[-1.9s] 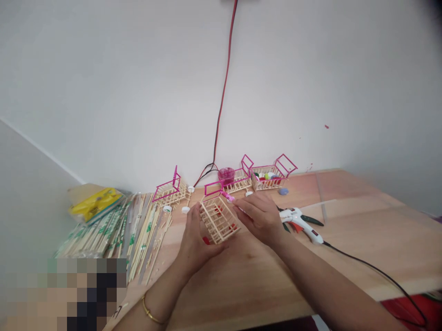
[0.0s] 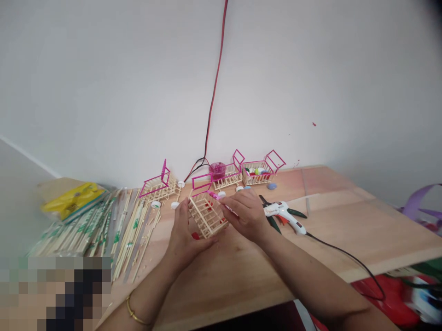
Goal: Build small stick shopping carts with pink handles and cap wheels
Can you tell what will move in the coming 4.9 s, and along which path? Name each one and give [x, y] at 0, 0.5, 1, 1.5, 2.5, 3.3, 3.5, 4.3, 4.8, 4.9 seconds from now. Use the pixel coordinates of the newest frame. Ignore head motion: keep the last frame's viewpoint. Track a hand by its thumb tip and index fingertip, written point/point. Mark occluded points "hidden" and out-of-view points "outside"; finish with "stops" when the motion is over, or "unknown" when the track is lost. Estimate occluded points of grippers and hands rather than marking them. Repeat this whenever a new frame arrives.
pink and white paintbrush: [224, 204] [215, 209] [223, 205] [223, 205] [226, 203] [221, 209] [219, 210] [222, 207] stops
right hand: [224, 207]/[221, 205] [217, 214]/[213, 211] [223, 209]/[219, 206] [223, 209]/[221, 206] [228, 206]/[224, 202] [224, 211]/[220, 207] [221, 214]/[215, 210] [223, 209]/[218, 207] stops

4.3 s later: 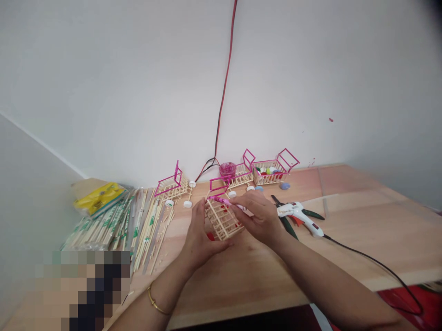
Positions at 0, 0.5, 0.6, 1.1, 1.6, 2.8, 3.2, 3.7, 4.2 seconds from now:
stick shopping cart with red wheels: [224, 218] [224, 219] [224, 218] [225, 219] [226, 218] [225, 220] [223, 223] [213, 208] [209, 207]
pink and white paintbrush: [233, 205] [233, 207] [234, 206] [234, 206] [238, 203] [234, 203] [228, 206] [250, 183] [227, 167]
left hand: [230, 241]/[208, 198] [230, 241]/[209, 198] [229, 241]/[208, 198] [230, 242]/[208, 197] [231, 243]/[208, 197] [231, 246]/[211, 199] [230, 246]/[210, 200] [218, 229]/[191, 192] [214, 224]/[188, 191]
right hand: [235, 207]/[230, 204] [235, 207]/[230, 204] [236, 206]/[231, 203] [236, 207]/[231, 204] [237, 205]/[233, 200] [238, 211]/[232, 206] [233, 216]/[226, 211] [254, 183]/[249, 178] [225, 164]/[226, 164]

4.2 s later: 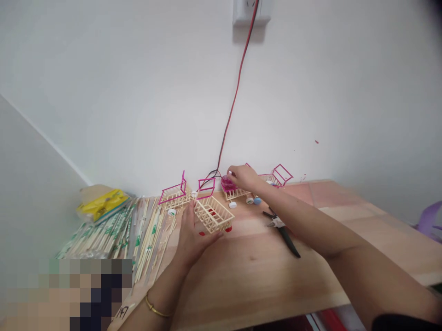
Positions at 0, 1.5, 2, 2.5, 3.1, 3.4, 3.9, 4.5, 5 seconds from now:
stick shopping cart with red wheels: [214, 214] hidden [232, 228] [232, 229] [225, 230] [215, 232] [218, 237] [218, 239] [214, 240]
pink and white paintbrush: [229, 177] [238, 202] [239, 204] [242, 204] [256, 197] [265, 190] [251, 200] [252, 202] [255, 204]
right hand: [228, 175]/[228, 175] [246, 208]/[241, 203] [244, 209]/[239, 205] [245, 210]/[240, 205] [264, 199]/[261, 195] [275, 187]/[270, 188] [258, 202]/[255, 198] [259, 204]/[256, 201] [262, 205]/[259, 201]

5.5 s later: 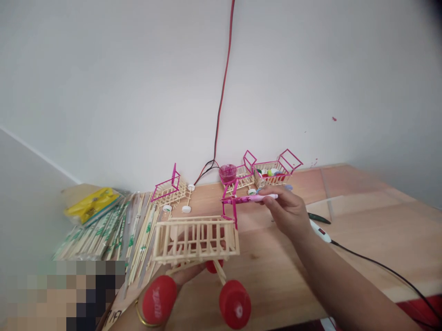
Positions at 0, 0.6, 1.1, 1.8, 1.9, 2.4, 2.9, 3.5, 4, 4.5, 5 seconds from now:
stick shopping cart with red wheels: [193, 236] [178, 225] [177, 225] [177, 227] [177, 227] [179, 226] [179, 225] [179, 226] [180, 226] [183, 225] [222, 227]
pink and white paintbrush: [254, 198] [252, 195] [252, 196] [251, 197] [252, 198] [253, 203] [252, 204] [253, 201] [254, 199] [251, 204] [266, 184]
right hand: [263, 198]/[259, 194] [263, 197]/[257, 194] [263, 197]/[258, 194] [263, 198]/[257, 193] [263, 198]/[257, 196] [264, 204]/[259, 201] [263, 204]/[258, 202] [264, 201]/[259, 199] [265, 200]/[259, 197] [263, 204]/[259, 202] [275, 188]/[271, 182]

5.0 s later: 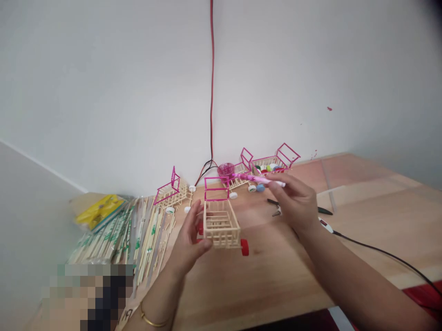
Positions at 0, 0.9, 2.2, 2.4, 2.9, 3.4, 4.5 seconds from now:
stick shopping cart with red wheels: [221, 224] [221, 222] [216, 222] stops
pink and white paintbrush: [261, 180] [234, 205] [224, 215] [221, 218] [245, 172] [225, 167] [237, 198]
left hand: [210, 241]/[201, 202] [231, 244]/[202, 206] [231, 238]/[200, 210] [230, 238]/[200, 211] [222, 241]/[195, 210] [221, 238]/[193, 205] [225, 239]/[195, 209]
right hand: [270, 183]/[265, 177] [244, 215]/[235, 208] [234, 230]/[224, 225] [231, 233]/[221, 228] [253, 174]/[249, 170] [223, 168]/[224, 169] [243, 204]/[243, 196]

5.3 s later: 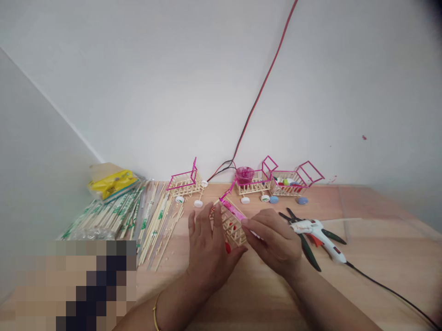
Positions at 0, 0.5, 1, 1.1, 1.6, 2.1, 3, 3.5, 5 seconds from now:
pink and white paintbrush: [242, 218] [244, 219] [253, 215] [252, 215] [260, 214] [251, 217] [254, 218] [266, 215] [284, 212]
left hand: [242, 242]/[220, 205] [241, 241]/[220, 204] [243, 244]/[219, 205] [243, 244]/[220, 204] [242, 240]/[222, 205] [237, 233]/[224, 205] [233, 234]/[230, 208] stops
right hand: [248, 230]/[242, 223] [250, 231]/[247, 224] [256, 226]/[254, 218] [255, 227]/[253, 219] [264, 224]/[264, 219] [256, 229]/[253, 226] [260, 229]/[256, 226] [268, 225]/[267, 220] [285, 221]/[288, 217]

